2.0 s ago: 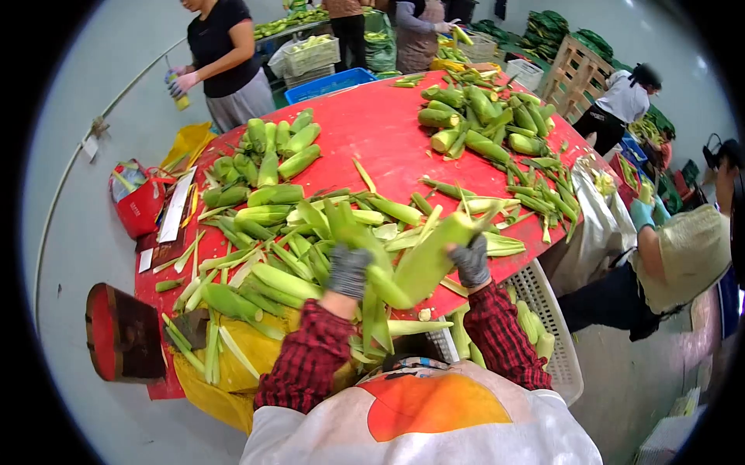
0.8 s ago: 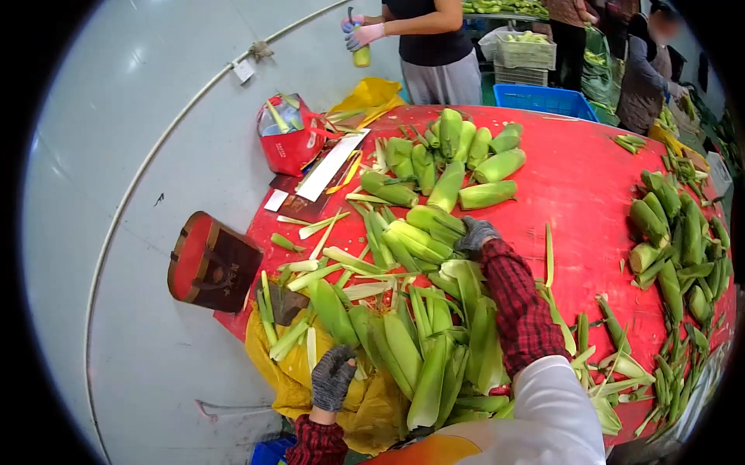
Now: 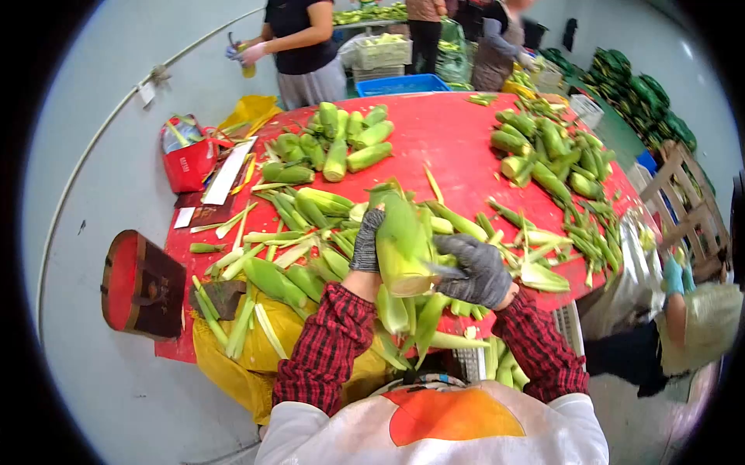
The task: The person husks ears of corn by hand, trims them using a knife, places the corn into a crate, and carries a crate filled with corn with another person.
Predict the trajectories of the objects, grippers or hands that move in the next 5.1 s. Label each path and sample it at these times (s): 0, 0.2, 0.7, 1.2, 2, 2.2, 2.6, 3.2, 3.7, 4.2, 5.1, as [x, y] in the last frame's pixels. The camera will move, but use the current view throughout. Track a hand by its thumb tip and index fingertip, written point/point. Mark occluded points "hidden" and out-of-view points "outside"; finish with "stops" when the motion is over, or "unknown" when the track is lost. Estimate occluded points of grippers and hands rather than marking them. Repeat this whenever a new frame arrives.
small knife with wooden handle: [449, 272] [459, 302] [467, 296] [553, 190] [478, 260] [494, 276] [502, 273] [515, 266] [527, 261] [512, 253] [566, 398]
ear of corn: [403, 244] [424, 267] [442, 287] [428, 326] [466, 269] [473, 284] [471, 283] [501, 281] [450, 265] [482, 289] [568, 386]
left hand: [380, 204]/[397, 198] [404, 227]/[427, 223] [410, 261]/[431, 252] [408, 295]/[434, 296] [439, 269]/[441, 252] [441, 280]/[442, 265] [446, 284]/[446, 270] [473, 304]/[465, 265] [463, 283]/[437, 247] [458, 303]/[458, 263] [394, 265]/[397, 247]
right hand: [443, 278]/[443, 239] [457, 308]/[454, 268] [471, 308]/[471, 284] [521, 210]/[517, 210] [463, 316]/[476, 270] [485, 310]/[472, 282] [465, 296]/[461, 279] [485, 309]/[497, 265] [485, 281]/[497, 249] [481, 288]/[480, 259] [552, 391]/[552, 389]

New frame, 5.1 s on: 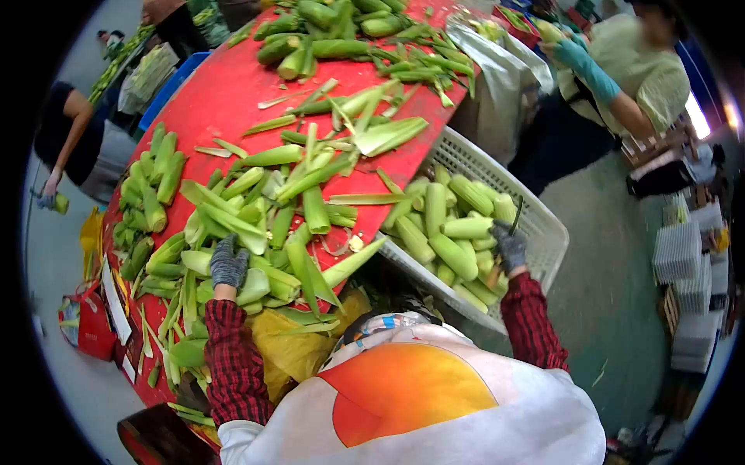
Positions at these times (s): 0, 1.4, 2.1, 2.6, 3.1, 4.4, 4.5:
small knife with wooden handle: [513, 227] hidden hidden [202, 295] hidden hidden hidden
ear of corn: [166, 252] [162, 266] [126, 292] [190, 250] [258, 217] [280, 195] [281, 196]
left hand: [242, 252]/[231, 235] [208, 338]/[201, 336] [120, 287]/[116, 283] [184, 236]/[200, 211] [217, 208]/[236, 191] [248, 215]/[239, 204] [246, 215]/[236, 205]
right hand: [492, 231]/[492, 227] [176, 270]/[175, 256] [149, 235]/[136, 220] [243, 267]/[237, 249] [263, 212]/[260, 206] [281, 238]/[276, 190] [285, 235]/[276, 193]

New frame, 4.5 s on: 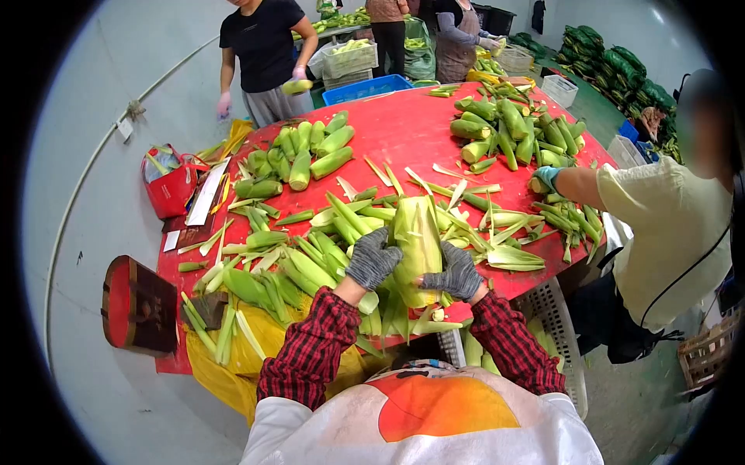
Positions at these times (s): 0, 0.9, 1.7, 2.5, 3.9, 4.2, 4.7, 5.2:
small knife with wooden handle: hidden hidden hidden [501, 215] [537, 402] hidden hidden hidden
ear of corn: [417, 249] [450, 243] [408, 253] [407, 263] [554, 374] [554, 374] hidden hidden
left hand: [398, 247]/[394, 234] [349, 215]/[331, 191] [386, 223]/[405, 222] [375, 235]/[406, 229] [429, 280]/[431, 267] [377, 268]/[377, 255] [292, 287]/[265, 281] [376, 240]/[346, 231]
right hand: [418, 281]/[427, 249] [461, 243]/[452, 234] [430, 244]/[434, 244] [469, 231]/[464, 232] [520, 408]/[534, 408] [532, 370]/[533, 369] [515, 228]/[514, 234] [374, 230]/[372, 230]

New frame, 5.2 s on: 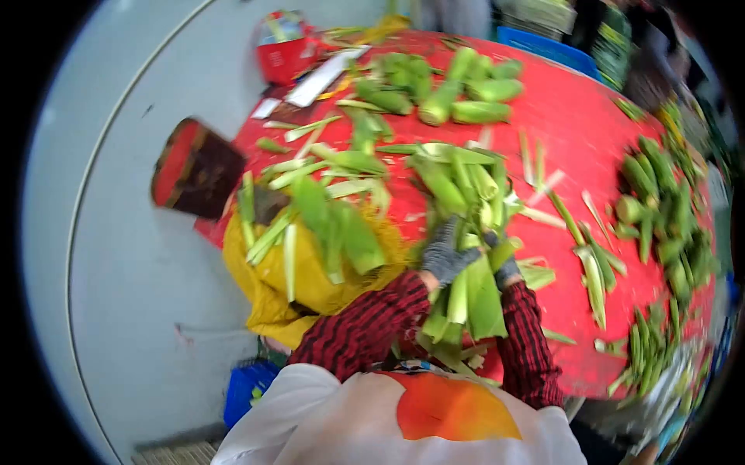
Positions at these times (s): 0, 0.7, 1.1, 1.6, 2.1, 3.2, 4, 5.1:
small knife with wooden handle: hidden [232, 260] [293, 258] [383, 254] [472, 247] hidden hidden [500, 332]
bunch of loose corn husks: [466, 244] [279, 235] [299, 249] [294, 314] hidden hidden hidden hidden
bunch of unhusked corn ears: [640, 192] [640, 192] [640, 192] [640, 192] [640, 192] [596, 168] [507, 110] [507, 110]
left hand: [478, 252]/[453, 216] [253, 288]/[263, 272] [284, 320]/[284, 311] [277, 373]/[271, 370] [291, 300]/[287, 287] [536, 244]/[543, 215] [512, 222]/[520, 202] [423, 248]/[427, 230]
right hand: [485, 233]/[482, 229] [236, 299]/[232, 249] [255, 305]/[248, 267] [263, 364]/[265, 351] [459, 279]/[460, 269] [650, 190]/[641, 185] [680, 260]/[691, 278] [409, 272]/[467, 239]

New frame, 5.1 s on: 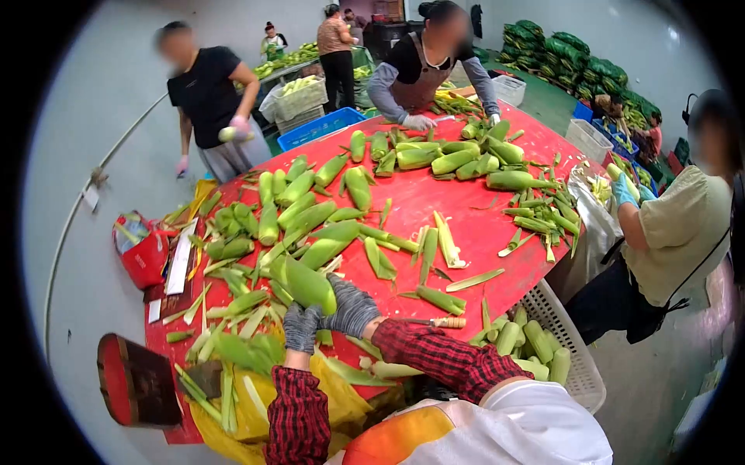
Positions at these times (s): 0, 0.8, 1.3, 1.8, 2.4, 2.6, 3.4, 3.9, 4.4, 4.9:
ear of corn: [303, 282] [311, 322] [309, 325] [322, 326] [275, 389] [272, 406] [248, 408] [228, 394] [217, 404] [210, 403]
left hand: [317, 304]/[312, 295] [305, 337]/[298, 324] [313, 345]/[307, 336] [303, 354]/[296, 345] [264, 413]/[240, 397] [267, 417]/[250, 396] [249, 423]/[240, 417] [222, 441]/[202, 441] [223, 438]/[223, 436] [251, 441]/[203, 419]
right hand: [317, 317]/[332, 274] [324, 344]/[311, 312] [324, 362]/[313, 319] [324, 340]/[317, 323] [282, 403]/[262, 364] [280, 420]/[256, 386] [238, 420]/[231, 399] [217, 384]/[212, 368] [208, 385]/[201, 377] [199, 383]/[192, 371]

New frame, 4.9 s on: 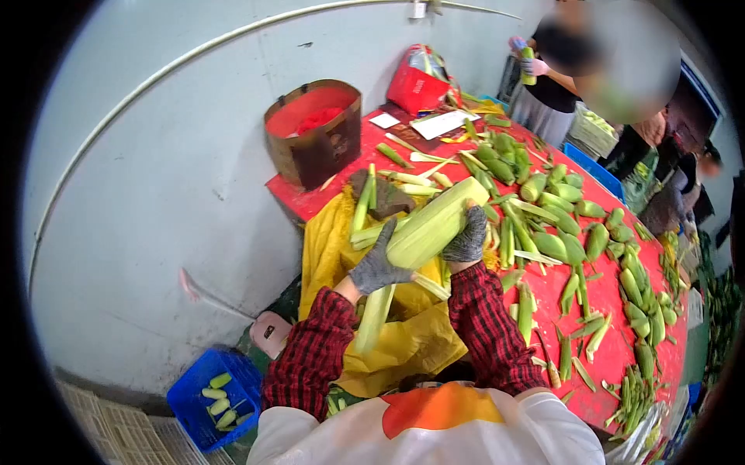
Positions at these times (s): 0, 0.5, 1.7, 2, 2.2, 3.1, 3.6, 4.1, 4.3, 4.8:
ear of corn: [436, 223] [544, 357] hidden hidden hidden hidden hidden hidden hidden hidden
ear of corn: [549, 245] [549, 245] [566, 227] [511, 229] [483, 238] [489, 215] [444, 254] [429, 238] [460, 241] [463, 257]
left hand: [416, 278]/[394, 219] [394, 308]/[391, 288] [452, 282]/[444, 267] [518, 257]/[502, 229] [480, 263]/[470, 235] [344, 257]/[341, 243] [429, 254]/[429, 232] [412, 244]/[408, 227] [373, 239]/[375, 232] [456, 249]/[444, 220]
right hand: [467, 207]/[456, 193] [540, 363]/[554, 335] [560, 238]/[568, 223] [504, 255]/[521, 231] [471, 262]/[495, 233] [503, 219]/[493, 207] [461, 245]/[449, 220] [420, 251]/[434, 226] [474, 238]/[467, 224] [489, 239]/[469, 218]

